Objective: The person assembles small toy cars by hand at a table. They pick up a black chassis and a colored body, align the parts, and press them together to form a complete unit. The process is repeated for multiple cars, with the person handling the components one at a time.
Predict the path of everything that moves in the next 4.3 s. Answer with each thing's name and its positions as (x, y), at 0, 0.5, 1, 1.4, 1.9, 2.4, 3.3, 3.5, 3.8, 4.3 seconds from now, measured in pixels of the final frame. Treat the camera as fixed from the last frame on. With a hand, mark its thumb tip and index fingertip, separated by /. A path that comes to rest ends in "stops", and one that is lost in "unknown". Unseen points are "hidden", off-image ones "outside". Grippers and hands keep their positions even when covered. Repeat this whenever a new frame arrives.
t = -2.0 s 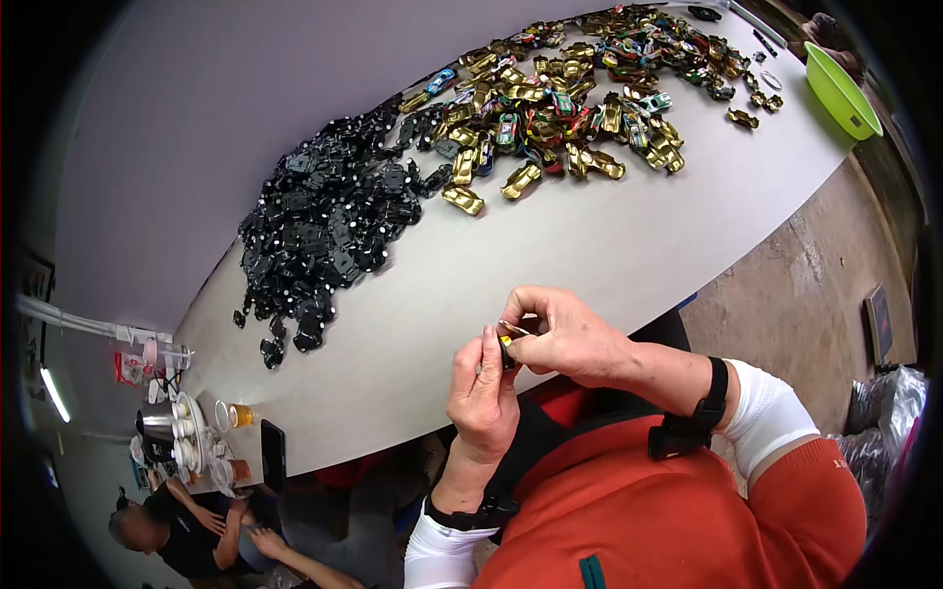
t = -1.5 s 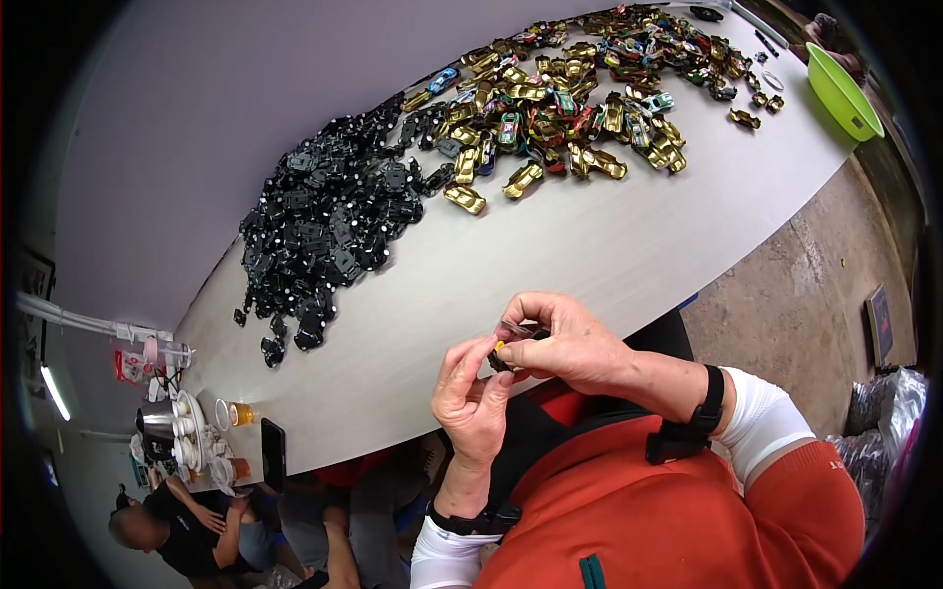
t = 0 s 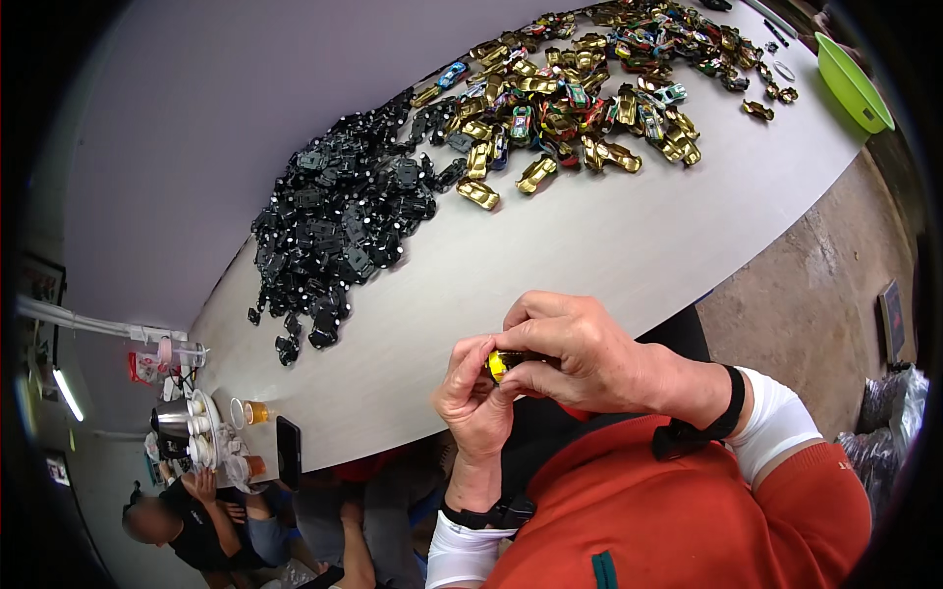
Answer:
yellow toy car: (500, 365) (509, 344) (518, 349) (528, 342) (519, 346) (513, 352) (521, 337) (502, 321) (510, 340) (529, 351)
small black-handled metal pick: hidden (553, 311) (570, 320) (570, 314) (569, 326) (580, 314) (563, 320) (562, 315) (577, 302) (559, 331)
left hand: (518, 386)/(489, 341) (521, 352)/(489, 315) (539, 362)/(517, 337) (526, 360)/(511, 351) (527, 353)/(509, 337) (504, 351)/(518, 340) (527, 335)/(525, 330) (504, 324)/(492, 312) (517, 341)/(512, 325) (543, 359)/(544, 349)
right hand: (514, 376)/(507, 350) (523, 331)/(518, 315) (542, 340)/(536, 327) (543, 330)/(537, 320) (542, 344)/(542, 326) (552, 332)/(538, 331) (539, 326)/(540, 327) (536, 320)/(538, 323) (562, 308)/(538, 296) (540, 347)/(533, 332)

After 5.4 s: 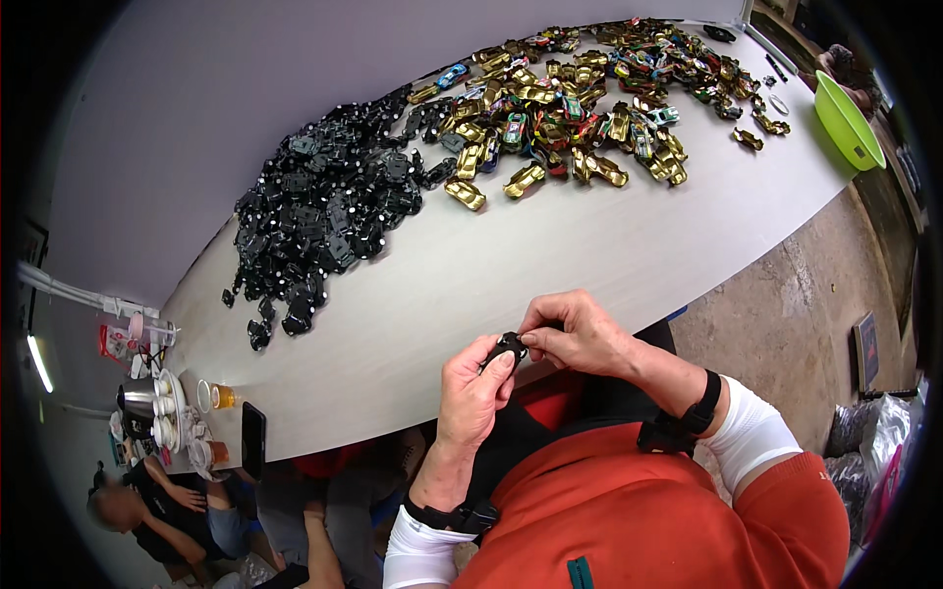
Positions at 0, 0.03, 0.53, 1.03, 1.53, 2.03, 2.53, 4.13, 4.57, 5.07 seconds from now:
yellow toy car: (504, 350) (504, 351) (528, 359) (524, 361) (557, 412) hidden hidden hidden hidden hidden
green and gold car body: (525, 180) (525, 180) (525, 180) (525, 180) (525, 180) (524, 181) (534, 249) (532, 261) stops
black car chassis: hidden hidden hidden hidden hidden hidden hidden (419, 303) (432, 312) (445, 318)
small black-handled metal pick: (545, 328) (545, 329) (557, 320) (568, 312) (579, 304) hidden hidden hidden hidden hidden
left hand: (512, 352)/(519, 341) (511, 352)/(519, 340) (514, 368)/(512, 321) (510, 388)/(513, 341) (540, 406)/(558, 385) (556, 419)/(553, 386) (349, 277)/(341, 273) (403, 300)/(410, 284) (411, 311)/(433, 291) (426, 318)/(439, 291)
right hand: (526, 337)/(529, 342) (526, 336)/(528, 343) (535, 350)/(534, 348) (544, 345)/(547, 347) (583, 297)/(575, 304) (549, 199)/(544, 193) (534, 232)/(532, 227) (516, 252)/(513, 237) (537, 270)/(538, 247) (549, 261)/(528, 247)

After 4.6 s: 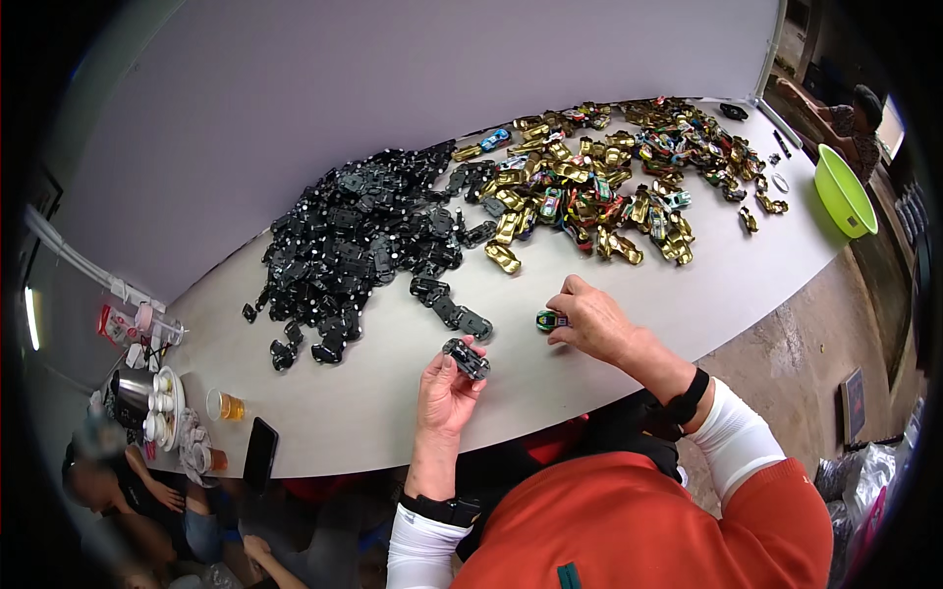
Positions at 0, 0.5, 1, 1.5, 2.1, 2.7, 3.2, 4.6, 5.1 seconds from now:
green and gold car body: (556, 320) (560, 322) (559, 305) (516, 366) (507, 369) (500, 386) (493, 379) (520, 392) (513, 380)
black car chassis: (466, 359) (478, 366) (480, 370) (481, 376) (495, 378) (499, 393) (494, 389) (520, 400) (513, 390)
left hand: (448, 357)/(468, 341) (462, 365)/(474, 342) (469, 371)/(477, 348) (469, 380)/(476, 353) (501, 391)/(495, 359) (509, 403)/(499, 369) (480, 379)/(481, 374) (528, 397)/(527, 385) (522, 391)/(522, 379)
right hand: (559, 332)/(562, 312) (569, 325)/(553, 311) (551, 322)/(575, 306) (517, 377)/(513, 361) (516, 389)/(507, 357) (517, 403)/(495, 367) (520, 381)/(513, 379) (524, 373)/(523, 366) (532, 379)/(525, 375)

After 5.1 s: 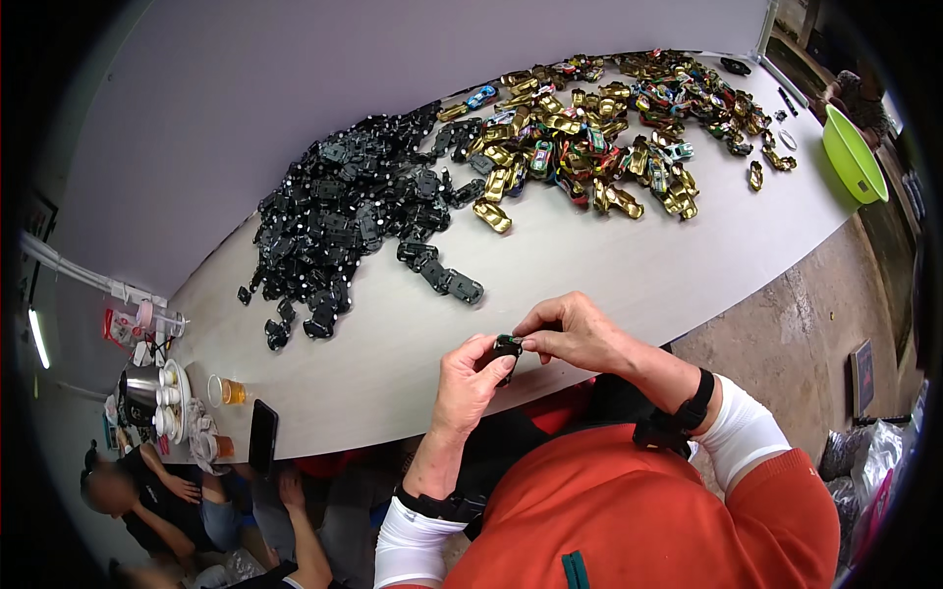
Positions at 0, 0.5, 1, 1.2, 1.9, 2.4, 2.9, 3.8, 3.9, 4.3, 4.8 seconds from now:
green and gold car body: (505, 345) (495, 336) (499, 341) (516, 374) hidden hidden hidden hidden hidden hidden hidden
red, white and gold car body: (492, 216) (492, 216) (492, 216) (492, 216) (499, 215) (525, 213) (525, 213) (520, 245) (528, 251) (536, 252) (529, 246)
black car chassis: (505, 355) (498, 346) (497, 344) (511, 382) hidden hidden hidden hidden hidden hidden hidden
black car chassis: (464, 289) (464, 289) (464, 289) (464, 289) (464, 289) (461, 288) (466, 310) (458, 311) stops
small black-handled metal pick: hidden (538, 302) (533, 342) hidden hidden hidden hidden hidden hidden hidden hidden
left hand: (515, 356)/(515, 343) (502, 341)/(501, 329) (497, 339)/(491, 331) (522, 382)/(515, 370) (527, 412)/(526, 393) (456, 311)/(453, 301) (461, 312)/(458, 282) (451, 312)/(461, 291) stops
right hand: (525, 343)/(518, 339) (536, 319)/(521, 313) (533, 348)/(525, 346) (548, 370)/(539, 370) (511, 232)/(516, 223) (483, 293)/(490, 265) (487, 288)/(486, 307) (535, 240)/(533, 227) (542, 246)/(540, 233) (549, 241)/(549, 225) (537, 259)/(533, 252)

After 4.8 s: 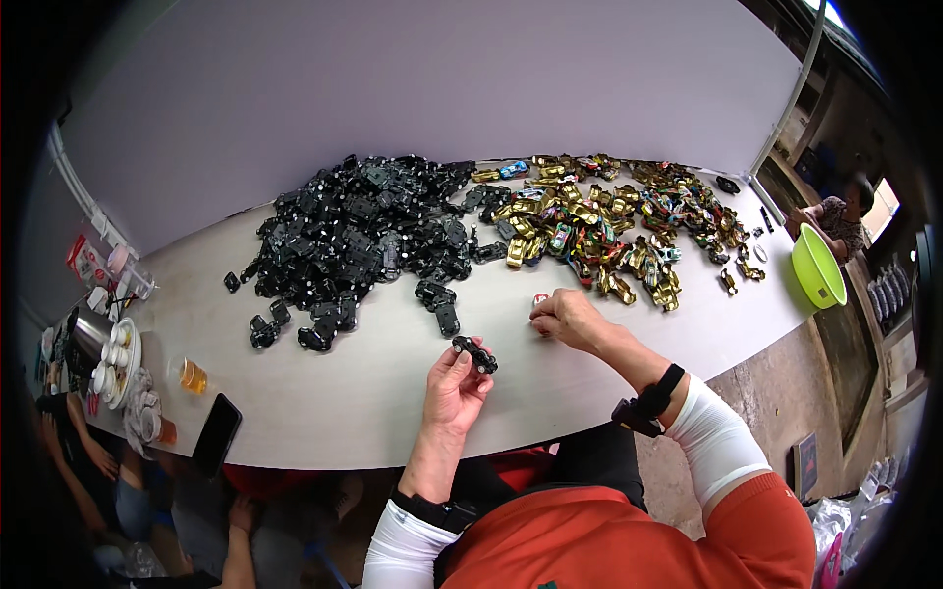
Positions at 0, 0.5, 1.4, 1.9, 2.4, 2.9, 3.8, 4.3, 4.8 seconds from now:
red, white and gold car body: (541, 309) (545, 314) (542, 378) (533, 390) (540, 401) (544, 394) (555, 402) (561, 390) (533, 377)
black car chassis: (474, 355) (482, 358) (506, 381) (514, 387) (525, 398) (528, 395) (537, 398) (542, 397) (521, 385)
small black-handled metal pick: hidden hidden (552, 374) hidden hidden hidden hidden (569, 384) (554, 391)
left hand: (466, 352)/(475, 340) (473, 362)/(481, 342) (499, 389)/(501, 360) (516, 407)/(510, 375) (528, 414)/(523, 382) (518, 402)/(513, 370) (523, 405)/(521, 372) (532, 400)/(530, 366) (503, 373)/(494, 371)
right hand: (538, 324)/(534, 318) (536, 315)/(558, 314) (527, 387)/(540, 365) (523, 407)/(521, 376) (533, 408)/(530, 388) (533, 401)/(528, 376) (538, 405)/(536, 388) (541, 399)/(551, 386) (530, 396)/(523, 385)

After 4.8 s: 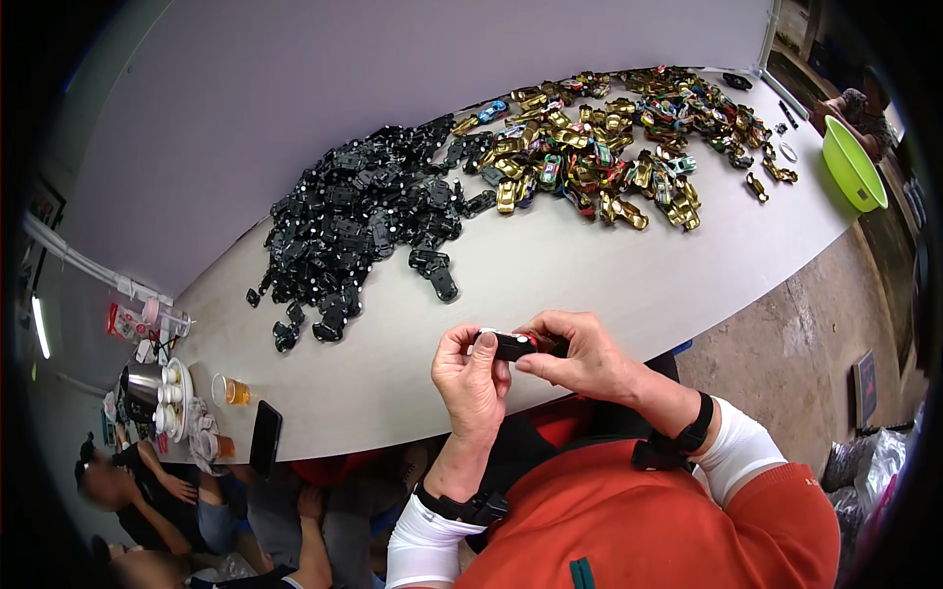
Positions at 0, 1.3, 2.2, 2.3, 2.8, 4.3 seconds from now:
red, white and gold car body: (511, 339) (496, 342) (498, 333) (503, 337) (525, 363) hidden
black car chassis: (507, 348) (495, 345) (494, 336) (498, 340) (518, 368) hidden
small black-handled metal pick: (554, 346) (533, 341) (557, 360) (563, 355) (568, 378) hidden
left hand: (494, 334)/(488, 332) (493, 337)/(486, 338) (483, 322)/(488, 319) (491, 329)/(496, 324) (526, 368)/(532, 363) (558, 419)/(550, 393)
right hand: (525, 356)/(520, 343) (533, 343)/(513, 337) (539, 347)/(518, 345) (545, 344)/(526, 341) (545, 364)/(539, 364) (677, 234)/(692, 211)

